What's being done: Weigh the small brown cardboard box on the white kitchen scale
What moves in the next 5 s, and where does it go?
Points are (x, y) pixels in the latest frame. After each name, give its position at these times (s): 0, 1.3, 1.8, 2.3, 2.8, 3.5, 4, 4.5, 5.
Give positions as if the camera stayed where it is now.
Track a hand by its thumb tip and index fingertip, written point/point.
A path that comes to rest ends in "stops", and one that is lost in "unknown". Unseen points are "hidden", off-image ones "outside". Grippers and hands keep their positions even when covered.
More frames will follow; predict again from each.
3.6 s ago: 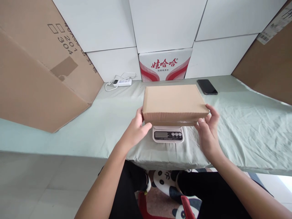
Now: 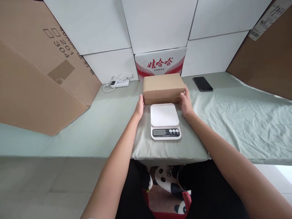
small brown cardboard box: (163, 88) (170, 102) (168, 103) (168, 103) (168, 103) (167, 103) (165, 81) (162, 88) (162, 89)
left hand: (141, 94)/(147, 92) (140, 108)/(142, 117) (139, 107)/(141, 116) (131, 104)/(141, 109) (130, 104)/(141, 107) (134, 104)/(146, 108) (135, 87)/(146, 86) (135, 92)/(141, 90) (140, 93)/(148, 91)

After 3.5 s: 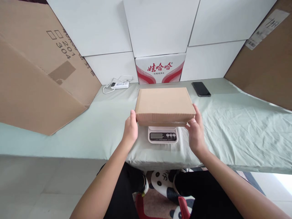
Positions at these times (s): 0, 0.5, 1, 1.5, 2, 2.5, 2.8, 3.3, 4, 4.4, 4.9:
small brown cardboard box: (165, 107) (164, 86) (161, 92) (161, 92) (163, 91) (166, 106) (166, 108) (165, 107) (165, 107) (164, 107) (165, 93)
left hand: (132, 108)/(144, 111) (133, 91)/(145, 90) (134, 95)/(141, 93) (139, 96)/(147, 94) (130, 95)/(145, 91) (129, 113)/(146, 107) (130, 115)/(145, 109) unknown

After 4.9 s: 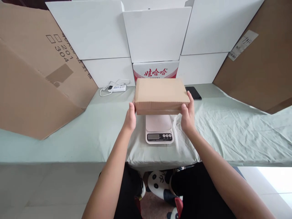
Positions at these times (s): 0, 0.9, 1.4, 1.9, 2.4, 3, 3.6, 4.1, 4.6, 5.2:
small brown cardboard box: (161, 96) (158, 95) (158, 95) (161, 92) (164, 110) stops
left hand: (130, 100)/(143, 95) (123, 96)/(131, 95) (135, 97)/(142, 97) (135, 102)/(141, 95) (132, 123)/(143, 111) (132, 122)/(142, 112) (126, 120)/(131, 110) (125, 119)/(130, 109) (124, 118)/(131, 109) (129, 116)/(140, 111)
right hand: (181, 104)/(186, 91) (182, 94)/(184, 88) unknown

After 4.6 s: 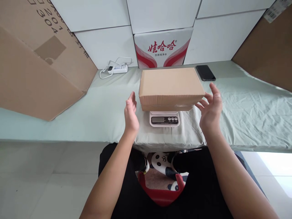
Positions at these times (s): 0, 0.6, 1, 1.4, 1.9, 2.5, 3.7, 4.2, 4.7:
small brown cardboard box: (170, 89) (170, 89) (170, 89) (170, 89) (171, 90) (170, 89) (168, 68) (167, 72) (167, 76)
left hand: (125, 98)/(134, 90) (131, 96)/(144, 92) (133, 95)/(145, 93) (133, 95)/(146, 93) (135, 95)/(148, 95) (136, 96)/(147, 94) (135, 76)/(147, 77) (140, 75)/(150, 76) (138, 79)/(144, 78)
right hand: (217, 91)/(209, 84) (215, 92)/(207, 84) (213, 91)/(201, 85) (209, 91)/(199, 84) (205, 92)/(199, 84) (203, 92)/(196, 83) (193, 73)/(197, 59) (184, 77)/(191, 63) unknown

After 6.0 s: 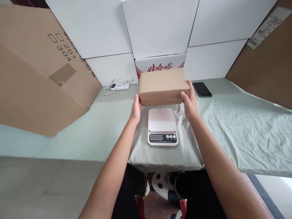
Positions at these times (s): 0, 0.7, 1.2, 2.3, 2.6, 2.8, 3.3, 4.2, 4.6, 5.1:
small brown cardboard box: (163, 86) (164, 102) (164, 108) (164, 109) (163, 108) (162, 100) (160, 93) (163, 92) (164, 87) (168, 108)
left hand: (135, 93)/(143, 90) (132, 109)/(143, 106) (128, 116)/(140, 111) (126, 115)/(137, 111) (129, 114)/(141, 111) (127, 106)/(140, 103) (139, 98)/(144, 95) (141, 96)/(146, 93) (140, 93)/(147, 91) (137, 112)/(143, 113)
right hand: (181, 92)/(186, 79) (183, 114)/(189, 97) (185, 118)/(186, 103) (193, 112)/(189, 100) (190, 111)/(187, 101) (185, 102)/(183, 93) (176, 92)/(177, 84) (179, 94)/(181, 86) (182, 94)/(188, 81) (185, 121)/(196, 103)

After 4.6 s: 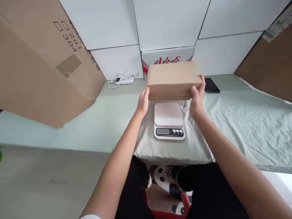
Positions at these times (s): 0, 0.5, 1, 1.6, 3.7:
small brown cardboard box: (173, 81) (178, 101) (177, 102) (177, 102) (174, 100)
left hand: (147, 85)/(154, 84) (147, 104)/(150, 106) (145, 104)/(147, 113) (143, 103)/(146, 107) (142, 97)/(152, 97)
right hand: (191, 88)/(198, 75) (195, 114)/(208, 96) (197, 114)/(205, 99) (201, 112)/(206, 96) (204, 103)/(200, 95)

